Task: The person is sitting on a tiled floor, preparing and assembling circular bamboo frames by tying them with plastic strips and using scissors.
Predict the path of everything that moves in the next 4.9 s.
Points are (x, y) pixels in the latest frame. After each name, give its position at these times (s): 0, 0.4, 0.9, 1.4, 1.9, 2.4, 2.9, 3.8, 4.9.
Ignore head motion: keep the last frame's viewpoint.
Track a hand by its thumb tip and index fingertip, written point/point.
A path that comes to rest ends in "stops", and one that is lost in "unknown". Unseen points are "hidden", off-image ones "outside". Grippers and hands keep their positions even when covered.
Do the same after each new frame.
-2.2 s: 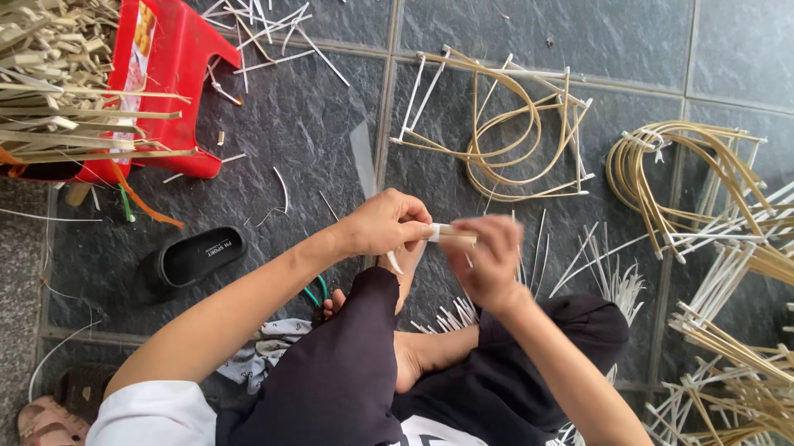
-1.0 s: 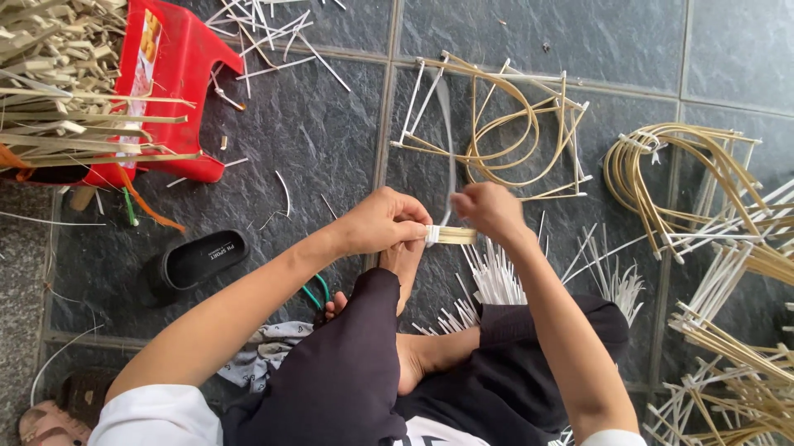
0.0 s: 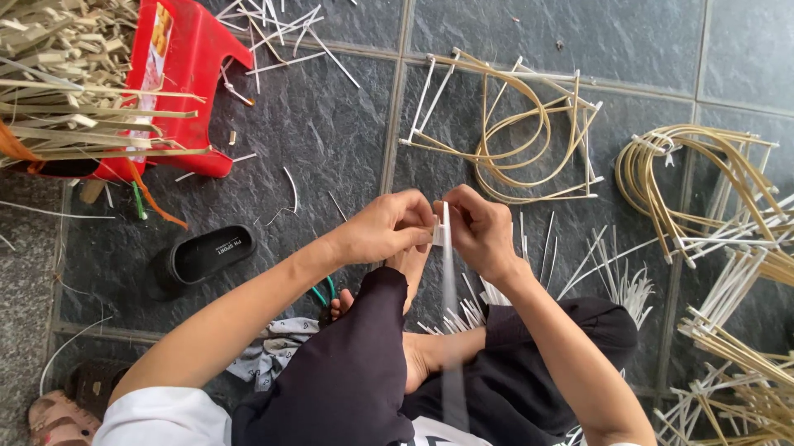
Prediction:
U-shaped bamboo frame: (439, 235) (455, 241) (441, 237) (451, 237) (452, 239) (448, 238) (433, 235) (451, 239) (449, 234)
white plastic tying strip: (447, 235) (419, 204) (436, 234) (439, 231) (457, 197) (436, 236) (414, 233) (428, 189) (462, 195)
left hand: (429, 236)/(429, 229) (430, 233)/(433, 232) (434, 230)/(428, 237) (430, 232)/(432, 228) (433, 242)/(441, 225) (434, 243)/(440, 235) (434, 253)/(433, 229) (424, 245)/(428, 226) (424, 244)/(430, 225)
right hand: (440, 207)/(444, 206) (438, 215)/(444, 223) (426, 250)/(427, 244) (457, 205)/(459, 207) (450, 217)/(453, 225) (442, 255)/(446, 246) (427, 224)/(423, 217) (433, 215)/(434, 222) (496, 161)/(495, 153)

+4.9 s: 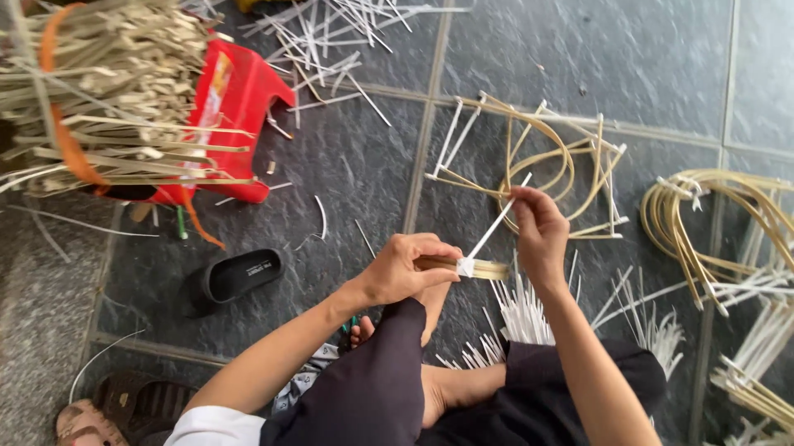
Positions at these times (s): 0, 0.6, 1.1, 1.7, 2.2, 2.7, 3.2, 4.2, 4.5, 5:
U-shaped bamboo frame: (479, 269) (480, 263) (453, 259) (450, 259) (477, 268) (473, 270) (483, 273) (474, 267) (482, 268) (465, 175)
white plastic tying strip: (491, 230) (488, 248) (480, 251) (477, 247) (474, 247) (473, 243) (475, 322) (471, 264) (473, 261) (509, 244)
left hand: (454, 278)/(460, 260) (453, 273)/(463, 250) (455, 274)/(463, 250) (455, 271)/(462, 249) (454, 273)/(461, 252) (452, 272)/(459, 255) (450, 277)/(459, 260) (452, 274)/(457, 258) (451, 274)/(457, 259) (487, 315)/(499, 304)
right hand: (526, 199)/(525, 192) (482, 238)/(474, 232) (477, 251)/(472, 239) (471, 254)/(471, 243) (467, 261)/(466, 255) (468, 282)/(473, 260) (496, 420)/(505, 413) (489, 257)/(485, 256) (484, 249)/(480, 251) (508, 288)/(513, 281)

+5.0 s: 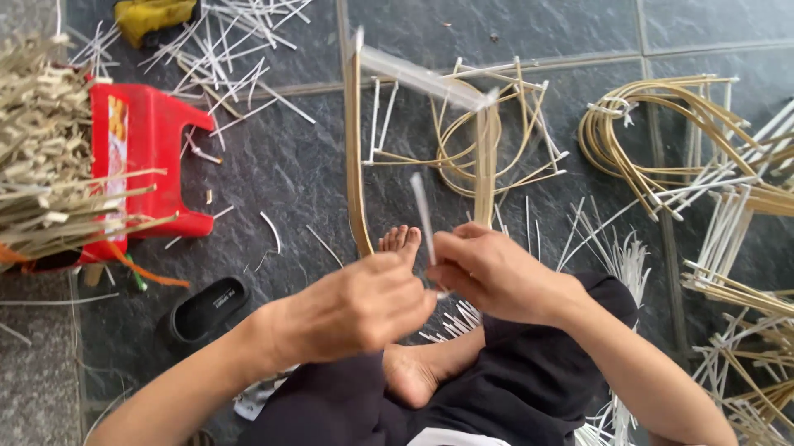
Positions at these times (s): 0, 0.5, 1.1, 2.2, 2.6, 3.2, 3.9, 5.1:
U-shaped bamboo frame: (356, 173) (497, 179) (501, 182) (473, 182) (460, 180) (461, 184) (448, 182) (427, 204)
white plastic tying strip: (426, 229) (447, 263) (453, 238) (439, 238) (440, 239) (438, 239) (436, 228) (439, 268)
left hand: (411, 312)/(419, 298) (427, 269)/(434, 277) (441, 238)/(446, 247) (438, 232)/(443, 253) (434, 228)/(443, 244) (435, 232)/(444, 248) (430, 228)/(441, 231) (425, 238)/(441, 245)
right hand: (435, 275)/(440, 266) (450, 256)/(453, 249) (501, 236)/(500, 222) (446, 239)/(448, 230) (453, 233)/(454, 224) (451, 235)/(453, 226) (436, 256)/(447, 220) (457, 285)/(456, 304)

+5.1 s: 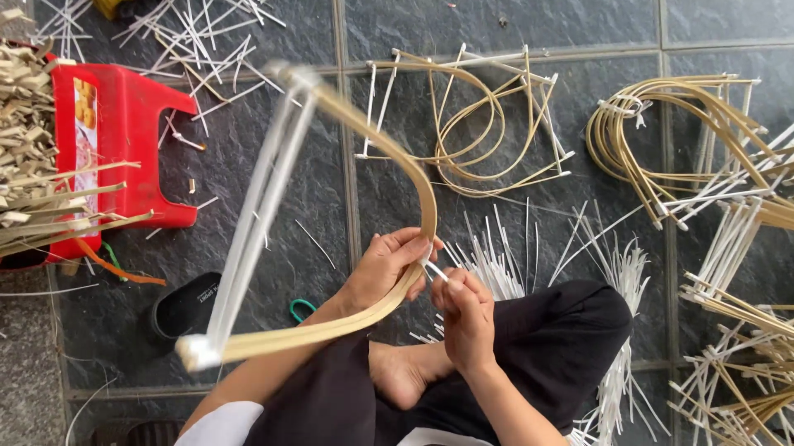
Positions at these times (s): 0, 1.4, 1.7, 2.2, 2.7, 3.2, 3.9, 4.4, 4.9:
U-shaped bamboo frame: (424, 217) (31, 437) (89, 407) (215, 391) (243, 321) (262, 133) stops
white plastic tying strip: (435, 270) (141, 365) (189, 358) (280, 354) (298, 314) (308, 183) stops
green-handled scissors: (302, 313) (302, 313) (302, 313) (336, 270) (404, 234) (567, 220) (514, 290) stops
grey patterned sock: hidden (256, 316) (256, 316) (256, 316) (329, 236) (383, 217) (470, 179) (426, 202) (402, 192)
grey patterned sock: hidden hidden hidden hidden (320, 254) (425, 254) stops
left hand: (422, 237)/(439, 245) (112, 314)/(133, 293) (159, 307)/(180, 289) (260, 313)/(274, 306) (270, 265)/(283, 266) (304, 180)/(298, 182) (435, 220)/(446, 218) (415, 219)/(413, 205) (378, 211)/(382, 189)
right hand: (453, 288)/(451, 307) (331, 281)/(312, 281) (360, 233)/(344, 228) (360, 234)/(351, 236) (446, 222)/(437, 221) (597, 239)/(583, 225) (491, 175)/(491, 148) (425, 199)/(421, 165) (405, 210)/(397, 194)

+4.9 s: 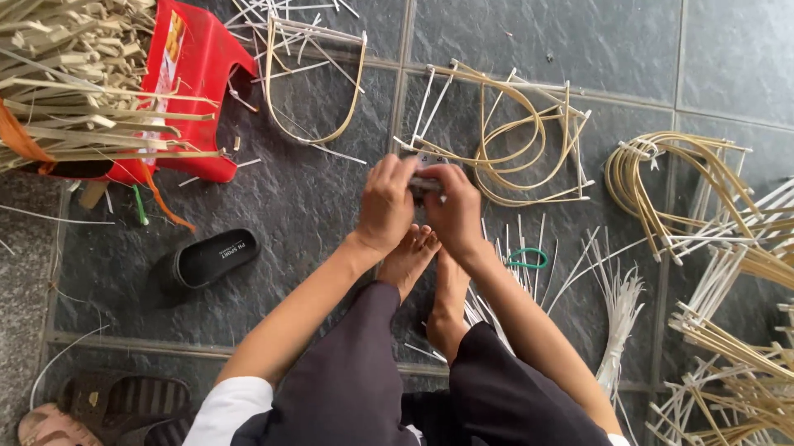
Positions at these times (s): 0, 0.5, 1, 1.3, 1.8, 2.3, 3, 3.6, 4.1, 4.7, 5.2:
grey patterned sock: (424, 177) (405, 221) (400, 248) (410, 238) (412, 244) (404, 243) (404, 280) (400, 275) (410, 270) (444, 231) (412, 325)
grey patterned sock: (454, 222) (454, 222) (454, 222) (454, 222) (454, 222) (454, 222) (454, 222) (454, 222) (454, 222) (454, 222) (447, 203)
left hand: (405, 187)/(415, 165) (378, 238)/(383, 227) (359, 303)/(357, 296) (380, 271)/(382, 232) (380, 229)/(381, 227) (377, 224)/(377, 228) (384, 295)/(389, 276) (396, 260)/(396, 258) (385, 260)/(386, 247) (377, 251)/(380, 247) (355, 216)/(369, 212)
right hand: (427, 192)/(423, 176) (434, 256)/(435, 251) (420, 310)/(421, 299) (426, 278)/(429, 260) (435, 255)/(436, 252) (431, 244)/(436, 243) (413, 297)/(415, 282) (402, 291)/(412, 267) (418, 281)/(420, 275) (424, 279)/(444, 245) (454, 232)/(463, 230)

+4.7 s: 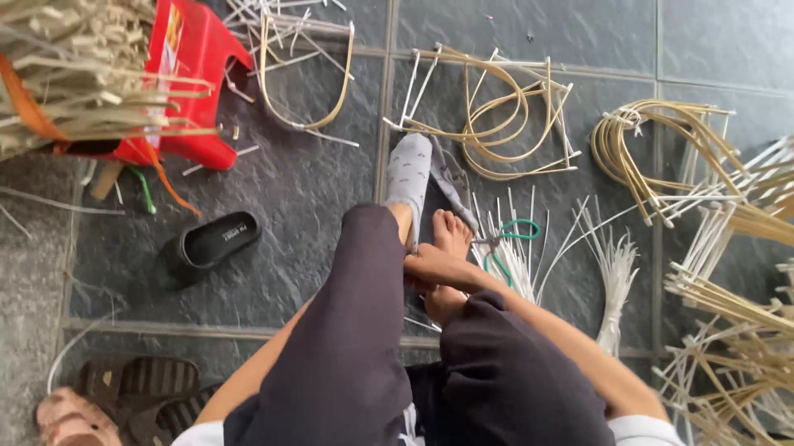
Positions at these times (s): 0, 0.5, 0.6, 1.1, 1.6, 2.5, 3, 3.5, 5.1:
grey patterned sock: (408, 176) (375, 251) stops
grey patterned sock: (449, 180) (424, 170) (423, 165) (472, 182) (437, 184) (428, 206) (436, 216) (407, 187) (437, 182)
left hand: (359, 220)/(361, 216) (329, 177)/(342, 171) (353, 176)/(364, 165) (429, 213)/(440, 161) (423, 181)/(433, 177) (418, 222)/(419, 201) (410, 255)/(413, 239) (396, 245)/(396, 217) (463, 245)/(466, 226)
right hand: (410, 250)/(427, 217) (435, 203)/(445, 201) (442, 202)/(451, 197) (491, 155)/(485, 147) (449, 184)/(447, 185) (453, 226)/(459, 216) (457, 257)/(461, 244) (406, 151)/(403, 145) unknown

